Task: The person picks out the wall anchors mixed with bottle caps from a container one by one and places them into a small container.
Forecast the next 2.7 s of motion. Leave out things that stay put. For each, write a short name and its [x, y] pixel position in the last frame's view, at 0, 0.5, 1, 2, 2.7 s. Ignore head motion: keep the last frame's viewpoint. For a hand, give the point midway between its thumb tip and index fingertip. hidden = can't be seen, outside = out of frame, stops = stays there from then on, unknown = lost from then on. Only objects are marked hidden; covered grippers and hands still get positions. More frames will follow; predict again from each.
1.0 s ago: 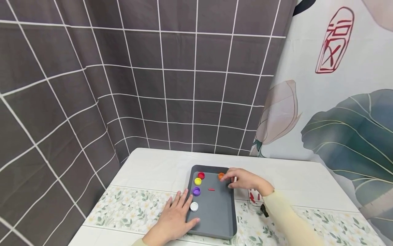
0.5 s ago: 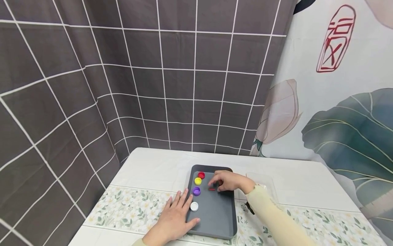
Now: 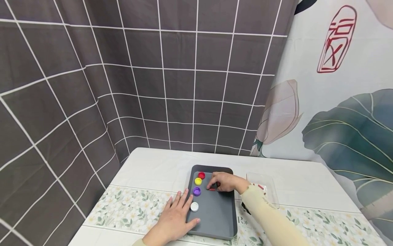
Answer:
right hand: [216, 191] [216, 192] [216, 192] [216, 190] [236, 181]

